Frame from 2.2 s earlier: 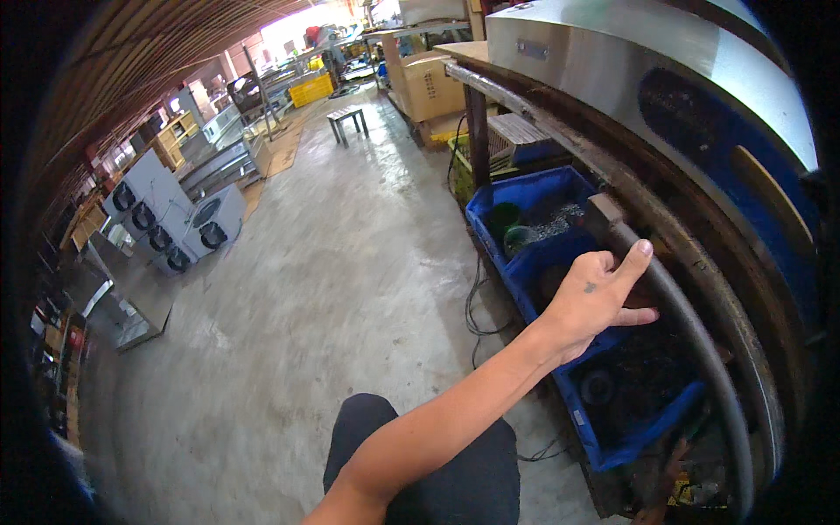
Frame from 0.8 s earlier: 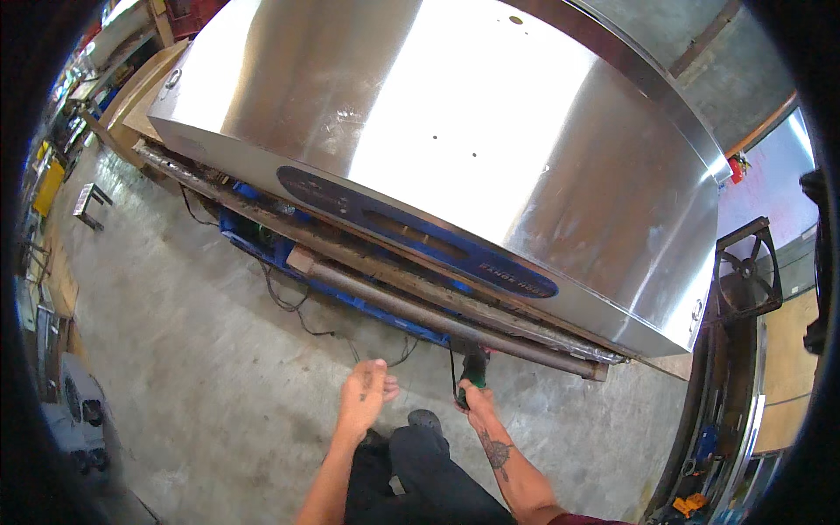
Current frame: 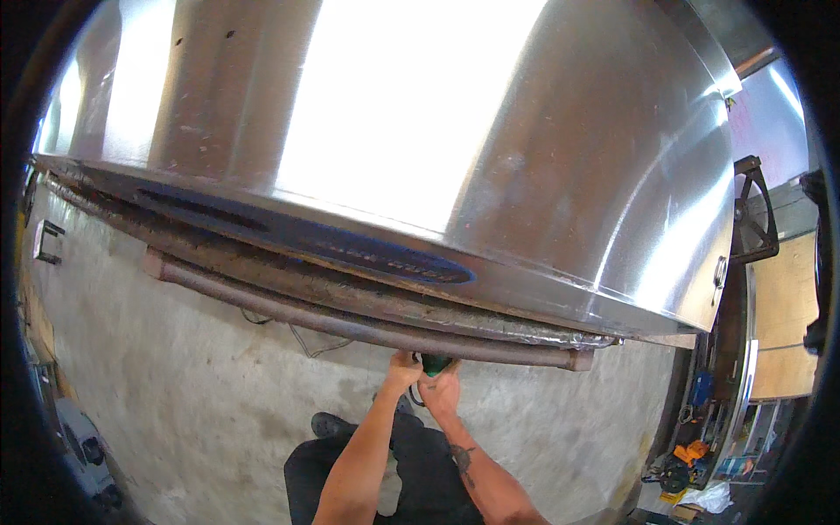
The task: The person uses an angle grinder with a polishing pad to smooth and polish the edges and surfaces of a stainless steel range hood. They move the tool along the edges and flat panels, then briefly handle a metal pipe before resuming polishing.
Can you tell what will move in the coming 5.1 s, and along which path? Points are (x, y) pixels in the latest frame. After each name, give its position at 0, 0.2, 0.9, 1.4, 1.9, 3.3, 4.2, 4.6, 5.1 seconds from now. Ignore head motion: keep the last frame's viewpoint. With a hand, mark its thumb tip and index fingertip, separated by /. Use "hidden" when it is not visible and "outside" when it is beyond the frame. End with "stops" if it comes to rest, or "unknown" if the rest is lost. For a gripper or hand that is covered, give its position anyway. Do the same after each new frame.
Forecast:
green angle grinder with pink polishing pad: (436, 361) (439, 369) outside hidden (787, 277) outside hidden hidden hidden
left hand: (416, 362)/(412, 347) (407, 387)/(401, 381) outside/(264, 506) unknown
right hand: (416, 373)/(446, 358) (422, 384)/(451, 373) outside/(343, 524) unknown

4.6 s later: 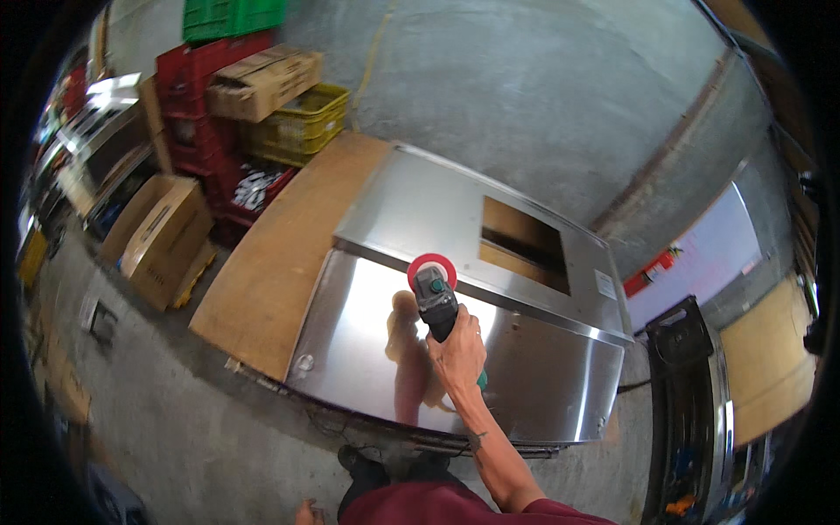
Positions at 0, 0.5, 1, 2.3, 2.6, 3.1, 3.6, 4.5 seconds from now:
green angle grinder with pink polishing pad: (441, 315) (572, 421) (589, 466) (621, 299) (624, 278) (643, 318) (622, 409) outside
left hand: (320, 508)/(313, 497) (504, 498)/(507, 463) (551, 512)/(554, 490) (607, 396)/(608, 390) (601, 377)/(603, 366) (618, 384)/(609, 355) (597, 458)/(594, 432) outside
right hand: (432, 337)/(462, 306) (558, 418)/(583, 421) (586, 460)/(596, 462) (614, 303)/(631, 295) (615, 278)/(635, 273) (636, 314)/(651, 313) (622, 401)/(626, 391) outside/(437, 512)

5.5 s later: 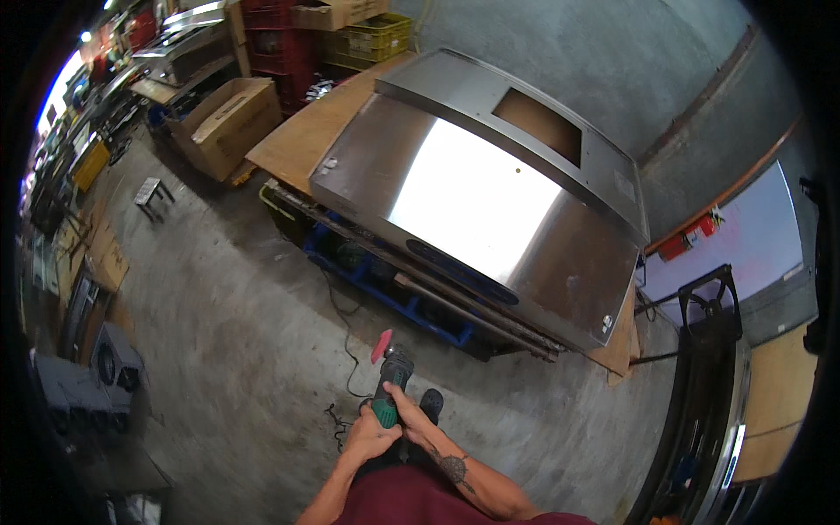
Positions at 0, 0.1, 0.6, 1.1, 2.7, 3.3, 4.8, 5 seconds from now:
green angle grinder with pink polishing pad: (391, 383) (401, 386) (459, 395) (471, 373) (507, 289) hidden hidden hidden
left hand: (394, 430)/(376, 412) (398, 430)/(380, 408) (444, 384)/(433, 373) (398, 284)/(395, 287) (411, 282)/(411, 281) (382, 304)/(380, 306) (364, 333)/(361, 330) (377, 320)/(376, 317)
right hand: (383, 387)/(377, 397) (387, 393)/(385, 407) (451, 392)/(449, 401) (468, 364)/(466, 369) (493, 301)/(492, 300) (486, 334)/(491, 331) (463, 454)/(472, 450) (472, 436)/(479, 433)

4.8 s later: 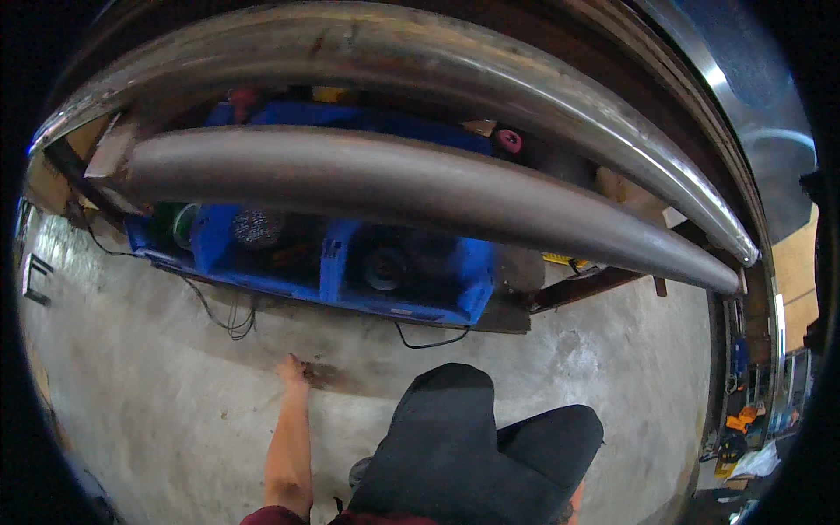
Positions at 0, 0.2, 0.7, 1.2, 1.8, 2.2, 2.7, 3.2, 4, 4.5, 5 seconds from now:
left hand: (296, 352)/(292, 348) (304, 324)/(304, 320) (320, 362)/(322, 358) (245, 335)/(232, 329) (260, 352)/(259, 339) (397, 390)/(404, 373) unknown
right hand: (551, 523)/(561, 505) (554, 484)/(562, 469) (527, 303)/(524, 288) (536, 307)/(535, 291) (521, 310)/(515, 292) (515, 364)/(513, 342) unknown

